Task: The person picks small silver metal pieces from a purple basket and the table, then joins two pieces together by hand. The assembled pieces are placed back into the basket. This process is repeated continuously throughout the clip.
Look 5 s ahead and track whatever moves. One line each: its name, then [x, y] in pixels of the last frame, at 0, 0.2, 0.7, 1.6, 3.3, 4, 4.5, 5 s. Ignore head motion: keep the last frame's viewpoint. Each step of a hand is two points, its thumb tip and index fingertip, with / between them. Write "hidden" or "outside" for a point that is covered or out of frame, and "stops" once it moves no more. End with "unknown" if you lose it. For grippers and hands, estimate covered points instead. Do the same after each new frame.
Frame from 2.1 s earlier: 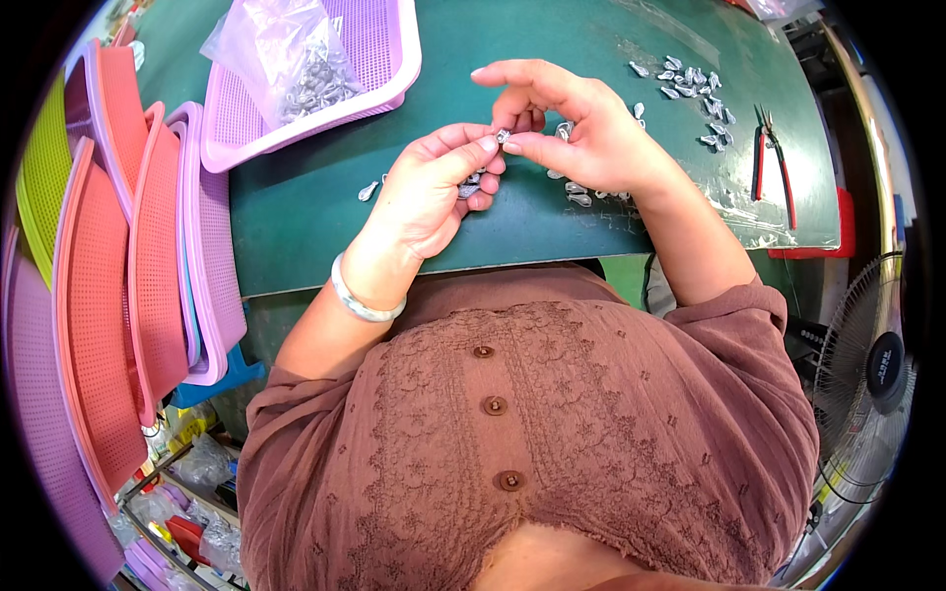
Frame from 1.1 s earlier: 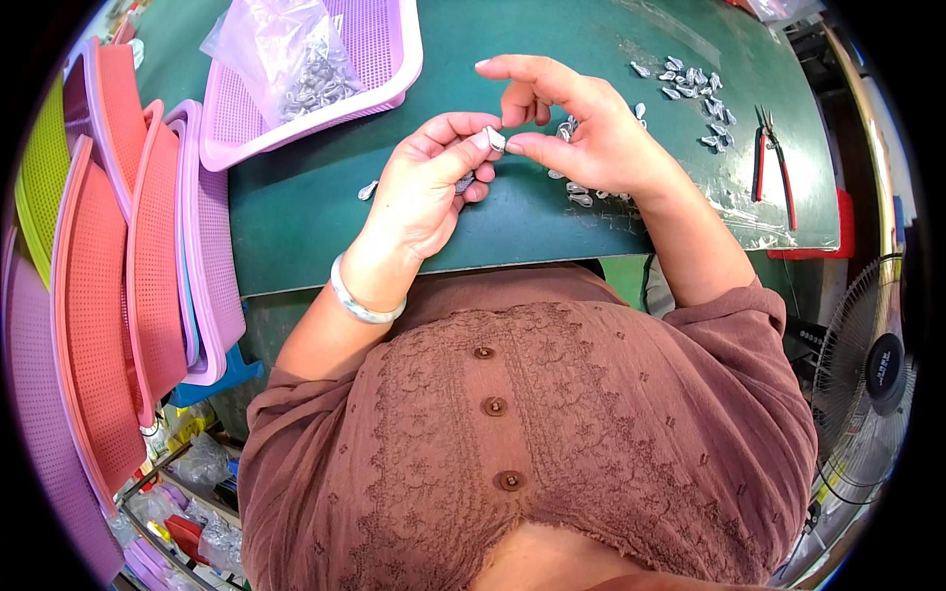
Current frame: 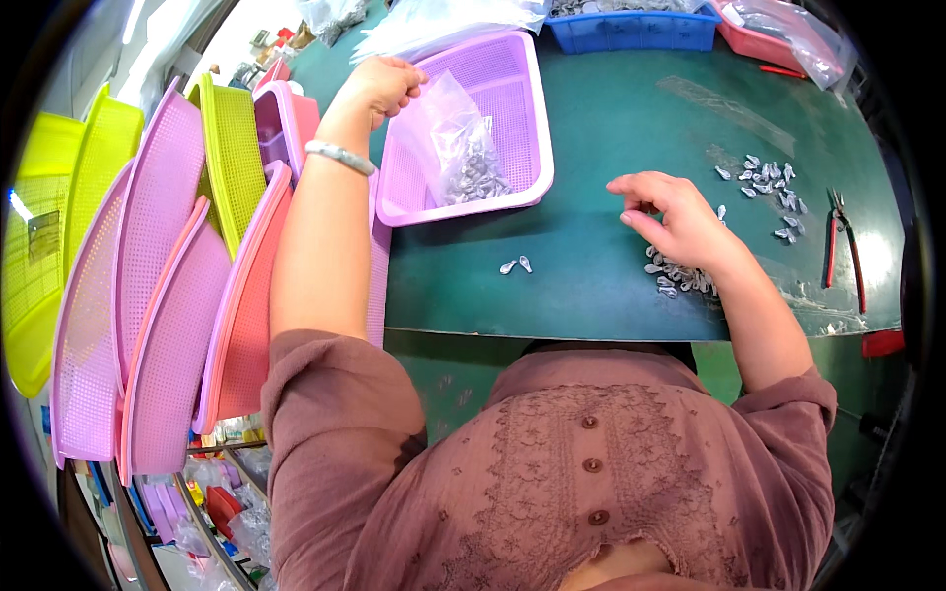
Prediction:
small silver metal clasp: hidden hidden hidden hidden [611, 233] [605, 227] [596, 221] [563, 244]
left hand: [423, 75]/[424, 79] [443, 95]/[441, 93] [451, 66]/[450, 60] [597, 257]/[598, 243] [615, 241]/[604, 236] [597, 232]/[601, 230] [585, 223]/[596, 237] [559, 225]/[557, 238]
right hand: [631, 217]/[618, 190] [642, 201]/[628, 175] [671, 215]/[646, 184] [628, 229]/[598, 219] [621, 239]/[593, 183] [620, 232]/[597, 171] [623, 233]/[596, 175] [621, 246]/[593, 219]

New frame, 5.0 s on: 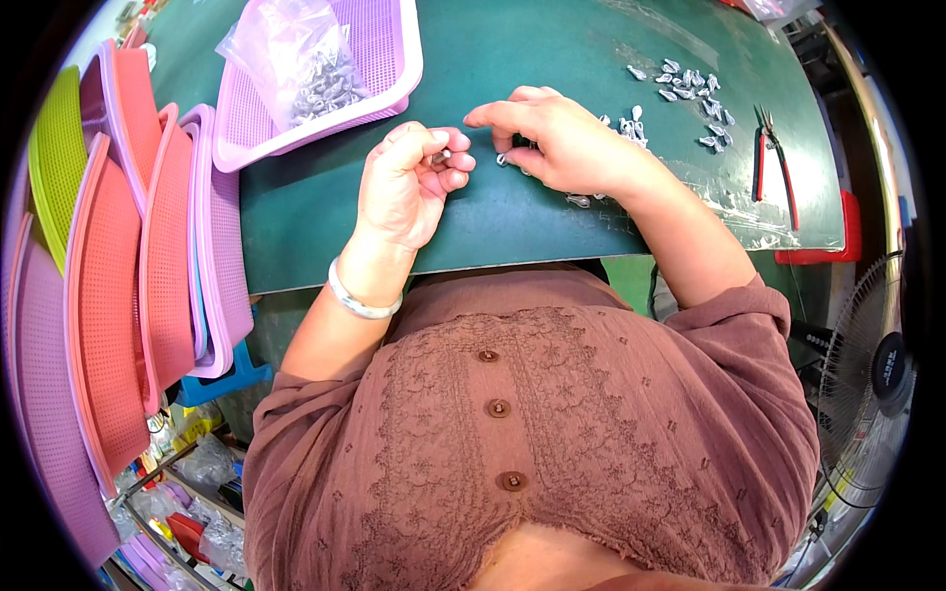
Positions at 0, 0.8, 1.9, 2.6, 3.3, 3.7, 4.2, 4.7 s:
small silver metal clasp: [503, 158] [492, 144] [496, 131] [541, 72] [609, 54] [641, 49] stops
small silver metal clasp: hidden hidden hidden hidden [516, 135] [503, 112] stops
small bunch of silver metal clasps: hidden [464, 177] hidden hidden hidden [451, 145] hidden hidden
left hand: [433, 133]/[432, 149] [476, 140]/[485, 148] [487, 140]/[493, 135] [487, 133]/[498, 132] [506, 147]/[497, 136] [498, 127]/[495, 115] [492, 129]/[499, 117] [487, 129]/[495, 124]
right hand: [514, 153]/[477, 123] [508, 146]/[468, 106] [514, 134]/[480, 69] [557, 70]/[537, 33] [571, 64]/[555, 34] [515, 123]/[494, 69] stops

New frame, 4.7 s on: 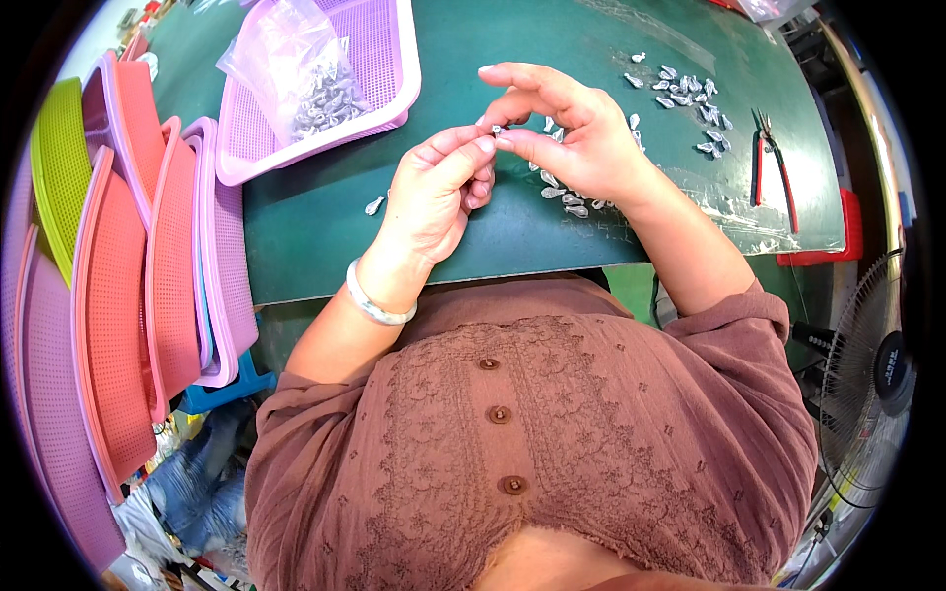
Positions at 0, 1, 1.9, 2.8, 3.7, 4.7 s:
small silver metal clasp: [497, 130] [496, 136] [494, 134] [452, 145] hidden hidden
small silver metal clasp: hidden hidden hidden [529, 145] [506, 137] [501, 137]
left hand: [485, 142]/[493, 137] [476, 137]/[486, 146] [482, 143]/[484, 135] [446, 140]/[463, 145] [481, 143]/[500, 145] unknown
right hand: [506, 138]/[485, 78] [507, 139]/[479, 75] [513, 140]/[485, 73] [543, 134]/[507, 109] [521, 135]/[487, 82] [518, 140]/[485, 86]

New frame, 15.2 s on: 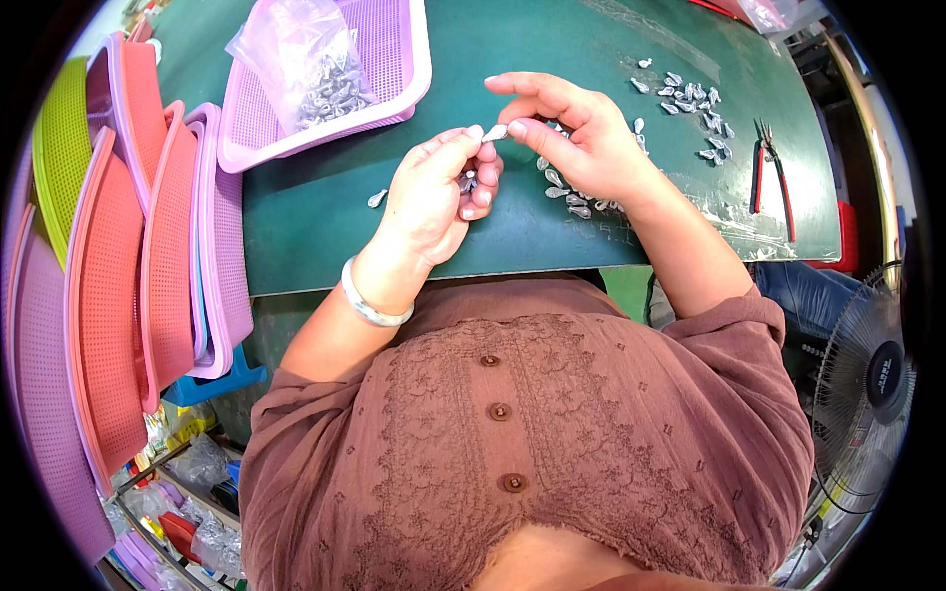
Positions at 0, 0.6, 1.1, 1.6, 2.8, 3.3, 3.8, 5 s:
left hand: [472, 129]/[484, 153] [478, 133]/[488, 148] [476, 133]/[489, 146] [474, 128]/[487, 145] [488, 137]/[489, 141] [487, 139]/[487, 138] [480, 138]/[489, 141] [490, 139]/[496, 143]

